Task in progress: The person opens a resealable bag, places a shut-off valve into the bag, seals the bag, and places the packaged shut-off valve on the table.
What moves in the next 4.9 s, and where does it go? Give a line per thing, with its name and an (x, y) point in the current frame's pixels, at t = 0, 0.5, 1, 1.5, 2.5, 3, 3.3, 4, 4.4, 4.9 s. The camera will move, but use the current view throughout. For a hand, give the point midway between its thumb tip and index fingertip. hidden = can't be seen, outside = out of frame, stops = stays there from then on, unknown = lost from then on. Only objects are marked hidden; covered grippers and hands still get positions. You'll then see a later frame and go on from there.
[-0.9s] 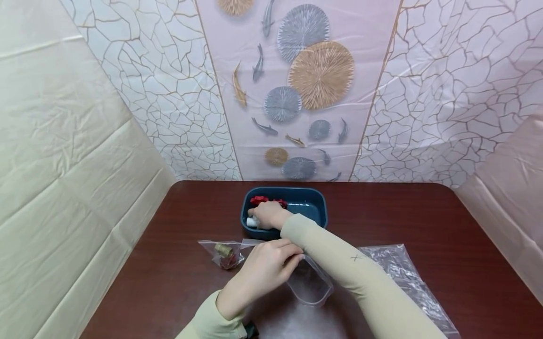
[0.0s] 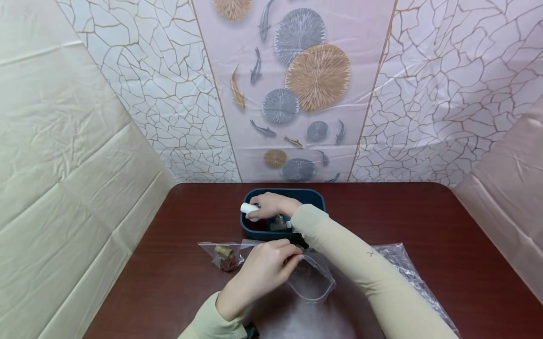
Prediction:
white plastic valve with red handwheel: (253, 211) (250, 212) (253, 194) (274, 201) (317, 284) (316, 279) stops
clear resealable plastic bag: (311, 276) (311, 277) (313, 276) (315, 274) (316, 263) (318, 265) (319, 273) (321, 274) (320, 275) (314, 278)
left hand: (307, 255) (307, 256) (309, 256) (311, 257) (312, 250) (317, 252) (321, 257) (323, 262) (317, 263) (307, 270)
right hand: (254, 213) (253, 215) (255, 193) (278, 201) (322, 286) (324, 282) (322, 280) (321, 281) (319, 276) (332, 277)

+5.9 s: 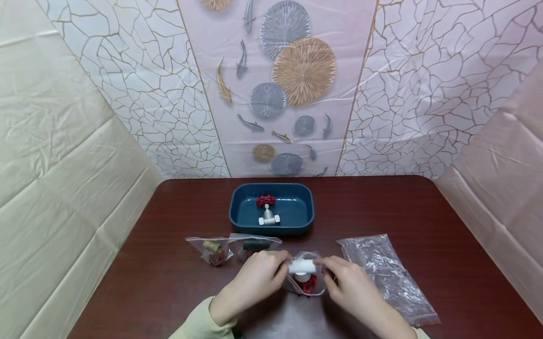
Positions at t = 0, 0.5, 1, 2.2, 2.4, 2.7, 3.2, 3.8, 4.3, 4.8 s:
white plastic valve with red handwheel: (303, 273) (305, 271) (305, 265) (303, 250) (304, 253) (309, 257) stops
clear resealable plastic bag: (305, 273) (307, 273) (309, 266) (309, 250) (312, 255) (316, 262) (320, 267) stops
left hand: (294, 261) (297, 258) (297, 247) (298, 229) (301, 236) (306, 246) (308, 255) (312, 266) (307, 265) (302, 267)
right hand: (324, 266) (327, 268) (329, 260) (336, 236) (339, 243) (344, 255) (347, 264) (347, 261) (357, 261) (355, 267)

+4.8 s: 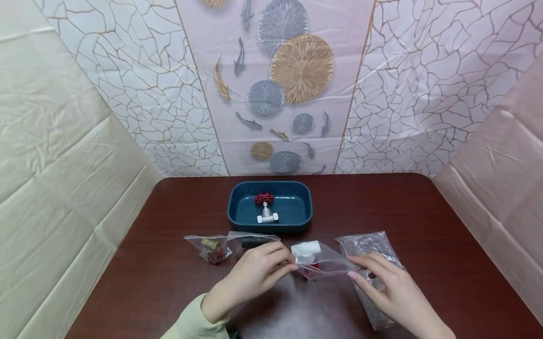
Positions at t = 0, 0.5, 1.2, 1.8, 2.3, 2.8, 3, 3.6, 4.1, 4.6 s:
clear resealable plastic bag: (318, 263) (317, 261) (319, 261) (319, 262) (319, 263) (319, 263) (314, 262) (305, 260) stops
right hand: (353, 265) (357, 271) (361, 273) (359, 276) (357, 276) (343, 273) (324, 270) (309, 264) (309, 266) (314, 265)

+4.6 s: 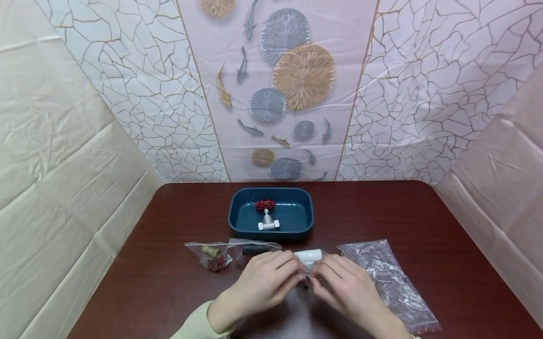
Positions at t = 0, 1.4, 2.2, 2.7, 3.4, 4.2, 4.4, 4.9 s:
clear resealable plastic bag: (308, 268) (313, 272) (320, 274) (325, 275) (328, 275) (329, 277) (328, 278) (322, 282)
right hand: (316, 273) (326, 279) (337, 282) (346, 282) (358, 284) (367, 289) (368, 290) (357, 290)

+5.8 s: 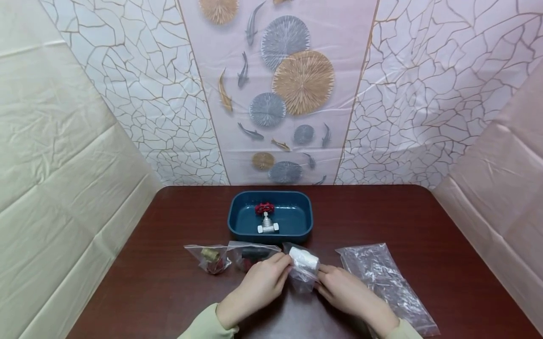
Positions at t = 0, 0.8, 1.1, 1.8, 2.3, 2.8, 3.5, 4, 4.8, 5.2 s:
white plastic valve with red handwheel: (303, 265) (312, 259) (288, 252) stops
clear resealable plastic bag: (304, 270) (324, 270) (300, 262) stops
clear resealable plastic bag: (386, 282) (386, 282) (382, 290) (377, 285) (374, 283) (373, 283) (370, 269) (358, 262) (362, 273) (360, 273)
left hand: (297, 266) (320, 259) (359, 278) (373, 322) (360, 327) (357, 322) (361, 276) (376, 290) (365, 313) (360, 310)
right hand: (320, 281) (353, 275) (403, 286) (401, 321) (370, 331) (369, 329) (387, 289) (377, 283) (392, 254) (383, 250)

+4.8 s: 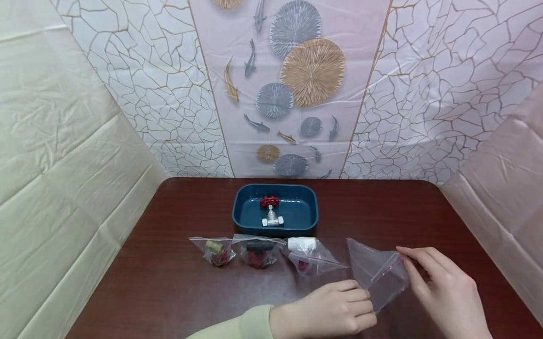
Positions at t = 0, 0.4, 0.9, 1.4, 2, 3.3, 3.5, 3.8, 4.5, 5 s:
clear resealable plastic bag: (375, 273) (372, 272) (361, 275) (364, 272) (362, 267) (362, 271) (362, 274) (363, 280) stops
left hand: (372, 310) (367, 307) (352, 261) (348, 263) (347, 255) (345, 256) (345, 258) (346, 261) (342, 258) (340, 257)
right hand: (402, 253) (393, 249) (370, 253) (364, 254) (374, 250) (306, 201) (285, 209) (276, 216) stops

